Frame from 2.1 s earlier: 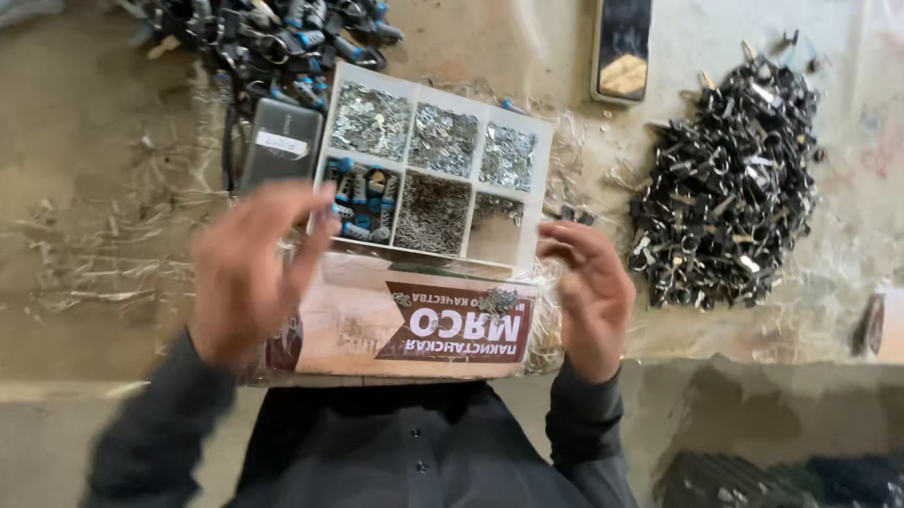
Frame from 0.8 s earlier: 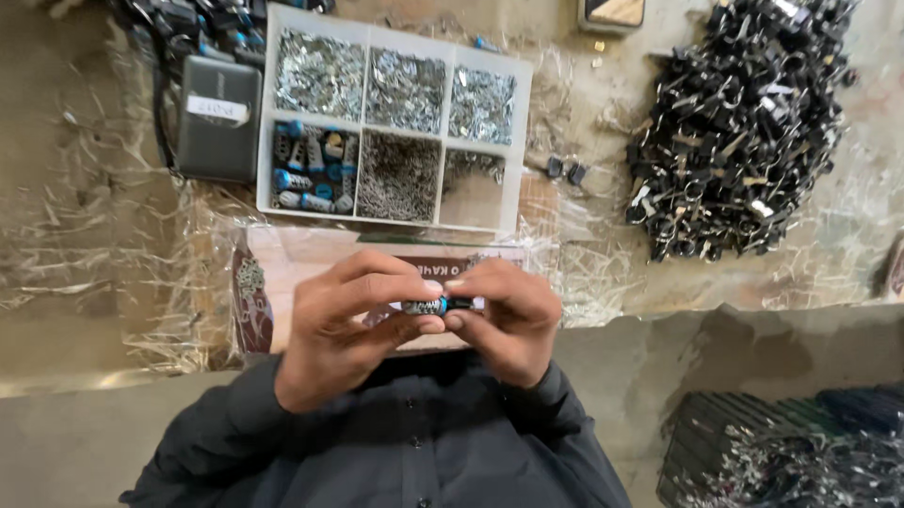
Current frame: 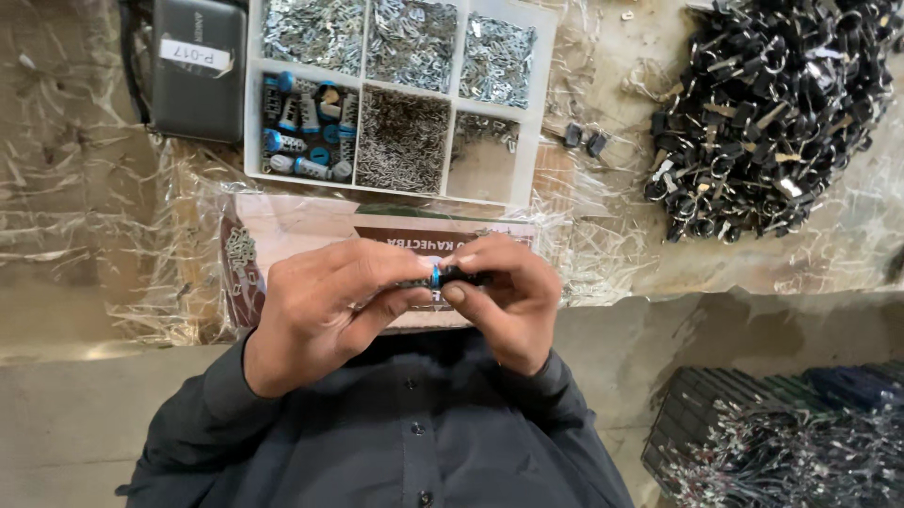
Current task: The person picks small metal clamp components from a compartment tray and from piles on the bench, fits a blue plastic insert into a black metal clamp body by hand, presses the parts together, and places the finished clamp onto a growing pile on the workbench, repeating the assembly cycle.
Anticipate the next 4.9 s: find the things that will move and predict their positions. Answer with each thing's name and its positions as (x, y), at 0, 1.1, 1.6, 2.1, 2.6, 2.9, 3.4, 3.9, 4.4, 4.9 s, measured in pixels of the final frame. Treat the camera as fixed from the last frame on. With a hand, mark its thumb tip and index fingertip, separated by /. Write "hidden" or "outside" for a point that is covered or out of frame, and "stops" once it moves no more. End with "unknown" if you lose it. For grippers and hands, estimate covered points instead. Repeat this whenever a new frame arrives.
silver lock cylinder with blue cap: (422, 278) (415, 261) (404, 273) (401, 276) (403, 268) (401, 265) (394, 260) (394, 262) (394, 266) (395, 270)
black-headed keys on a ring: (458, 275) (592, 203) stops
left hand: (422, 296)/(423, 261) (415, 277)/(404, 229) (380, 291)/(391, 252) (385, 286)/(391, 250) (389, 283)/(392, 236) (390, 281)/(389, 231) (388, 277)/(381, 225) (385, 278)/(375, 227) (375, 282)/(372, 231) (381, 299)/(389, 243)
right hand: (452, 289)/(467, 263) (462, 294)/(481, 273) (404, 292)/(398, 284) (410, 295)/(399, 282) (413, 284)/(405, 268) (412, 283)/(404, 268) (407, 279)/(397, 264) (408, 273)/(399, 264) (409, 277)/(406, 272) (412, 279)/(401, 274)

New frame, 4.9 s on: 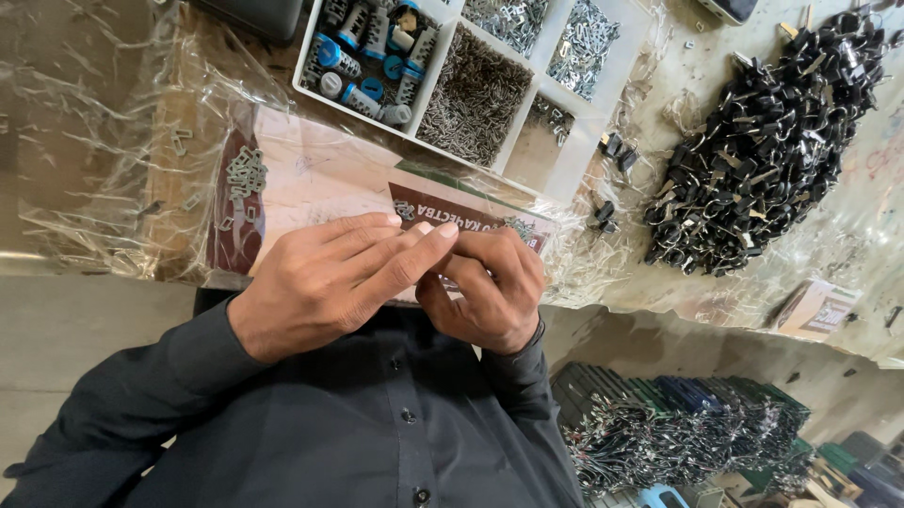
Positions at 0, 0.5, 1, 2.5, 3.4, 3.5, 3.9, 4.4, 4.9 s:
silver lock cylinder with blue cap: (428, 247) (428, 251) (427, 255) (416, 274) (416, 262) (415, 256) (414, 239) (416, 255) (423, 265)
left hand: (406, 276)/(445, 221) (408, 274)/(447, 227) (398, 287)/(413, 256) (401, 283)/(416, 255) (378, 290)/(401, 262) (381, 282)/(407, 253) (388, 263)/(404, 231) (393, 291)/(403, 267) (399, 281)/(408, 264)
right hand: (433, 258)/(433, 253) (432, 253)/(443, 261) (421, 269)/(434, 269) (424, 287)/(428, 251) (420, 274)/(438, 249) (419, 269)/(435, 244) (414, 252)/(431, 229) (426, 270)/(438, 244) (425, 278)/(437, 251)

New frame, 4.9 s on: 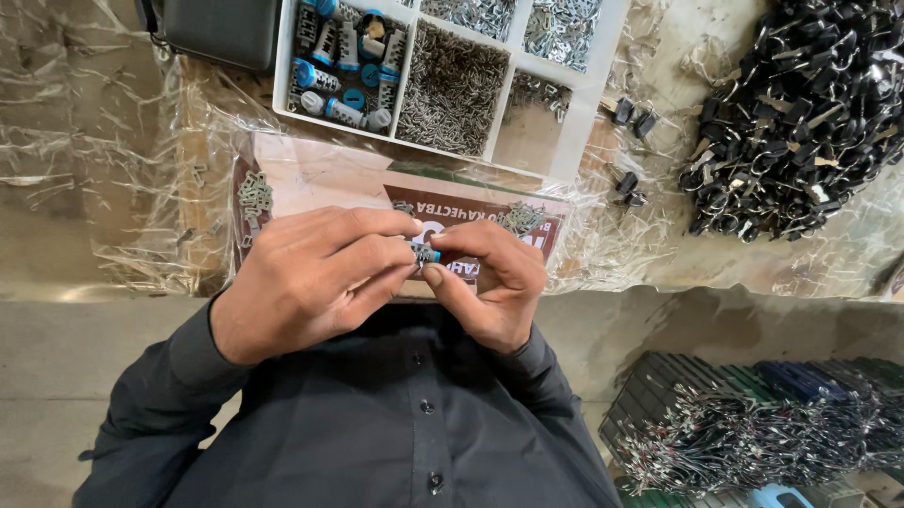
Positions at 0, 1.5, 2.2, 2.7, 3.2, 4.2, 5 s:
silver lock cylinder with blue cap: (425, 254) (417, 251) (416, 257) (408, 245) (404, 234) (399, 229) (426, 254)
left hand: (400, 271)/(402, 253) (395, 278)/(404, 245) (388, 285)/(400, 267) (383, 268)/(379, 266) (385, 253)/(371, 264) (381, 251)/(359, 263) (411, 262)/(422, 231)
right hand: (433, 267)/(441, 240) (420, 261)/(436, 240) (416, 267)/(435, 242) (410, 255)/(426, 234) (407, 240)/(422, 225) (405, 235)/(419, 222) (437, 266)/(441, 240)

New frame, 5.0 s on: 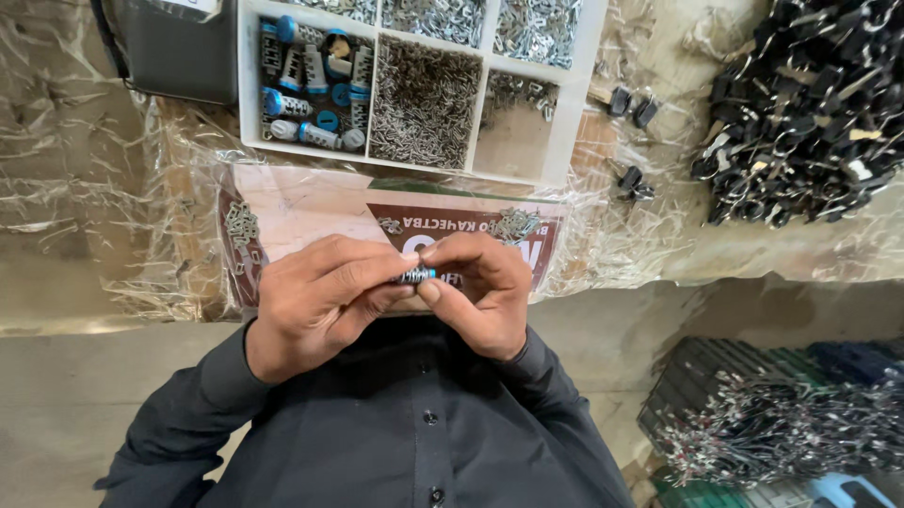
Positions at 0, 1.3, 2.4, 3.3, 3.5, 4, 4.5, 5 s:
silver lock cylinder with blue cap: (415, 275) (420, 293) (434, 279) (429, 276) (443, 289) (421, 285) (409, 279) (388, 283)
black-headed keys on a ring: (634, 183) (634, 183) (634, 183) (496, 272) (482, 283) (454, 281) (434, 272) (434, 281)
left hand: (399, 284)/(405, 255) (410, 300)/(416, 280) (428, 285)/(434, 257) (431, 283)/(435, 253) (433, 292)/(444, 268) (415, 296)/(417, 273) (405, 286)/(397, 269) (387, 294)/(385, 264)
right hand: (431, 285)/(433, 258) (436, 305)/(446, 281) (589, 209)/(632, 190) (491, 278)/(509, 254) (477, 287)/(491, 261) (449, 292)/(462, 269) (426, 287)/(438, 263) (447, 287)/(446, 258)

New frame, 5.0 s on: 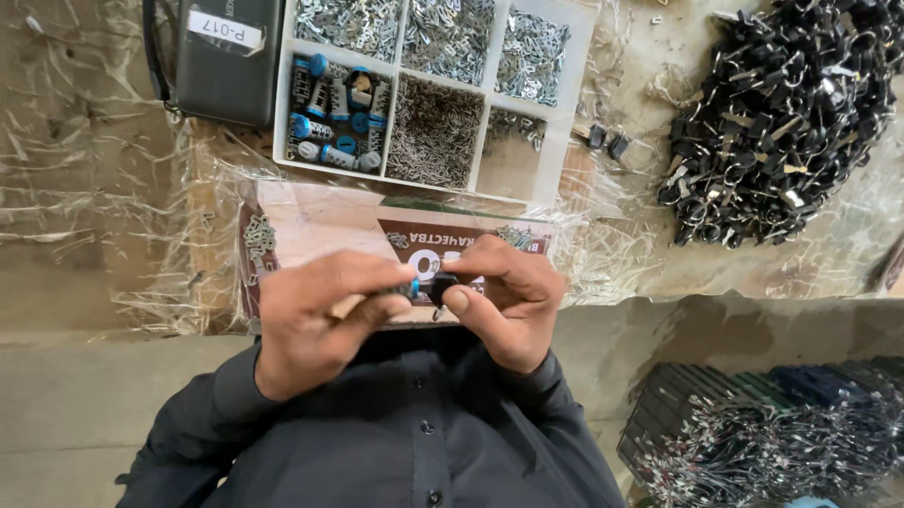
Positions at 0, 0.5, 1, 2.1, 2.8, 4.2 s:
silver lock cylinder with blue cap: (401, 289) (432, 297) (468, 295) (620, 263) (520, 288) (455, 272)
black-headed keys on a ring: (442, 288) (469, 298) (496, 299) (642, 280) (547, 295) (485, 283)
left hand: (398, 300)/(399, 271) (422, 305)/(414, 280) (465, 324)/(456, 289) (489, 318)/(474, 288) (502, 302)/(515, 271) (441, 285)/(461, 247)
right hand: (454, 293)/(453, 267) (452, 313)/(446, 276) (469, 304)/(468, 293) (617, 271)/(628, 255) (517, 305)/(556, 255) (491, 269)/(488, 257)

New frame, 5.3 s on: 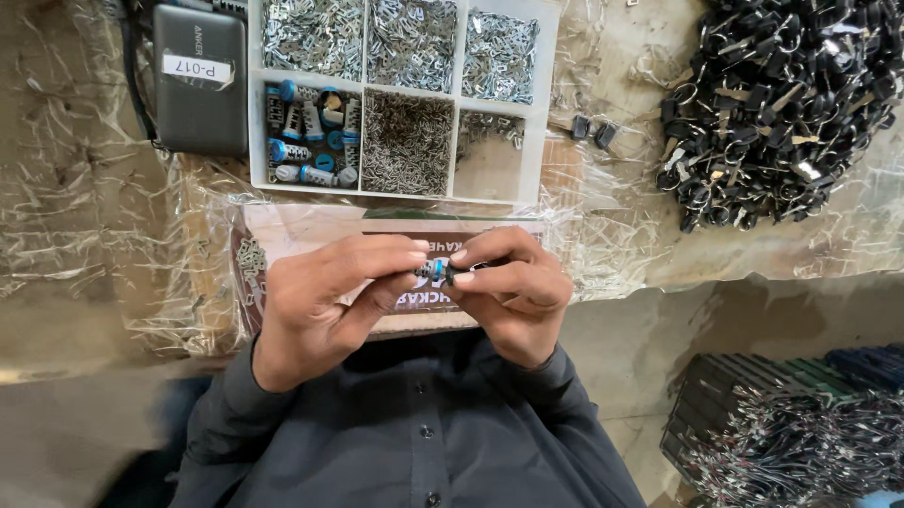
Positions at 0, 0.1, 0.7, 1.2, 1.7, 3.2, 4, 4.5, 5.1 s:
silver lock cylinder with blue cap: (429, 270) (426, 265) (412, 266) (412, 268) (405, 272) hidden (403, 278) (413, 285) (399, 275)
black-headed keys on a ring: (458, 271) (457, 269) (440, 275) (444, 277) (448, 273) hidden (489, 242) (472, 259) (445, 255)
left hand: (407, 280)/(412, 253) (401, 272)/(403, 246) (381, 269)/(384, 254) (392, 267)/(379, 246) (413, 291)/(406, 259) (279, 252)/(277, 226) (406, 292)/(396, 263) (421, 291)/(414, 270) (408, 288)/(369, 236)
right hand: (448, 294)/(463, 282) (445, 293)/(460, 280) (437, 288)/(451, 276) (434, 288)/(458, 278) (444, 288)/(454, 264) (632, 264)/(598, 246) (486, 271)/(497, 248) (468, 283)/(477, 266) (471, 269)/(492, 226)

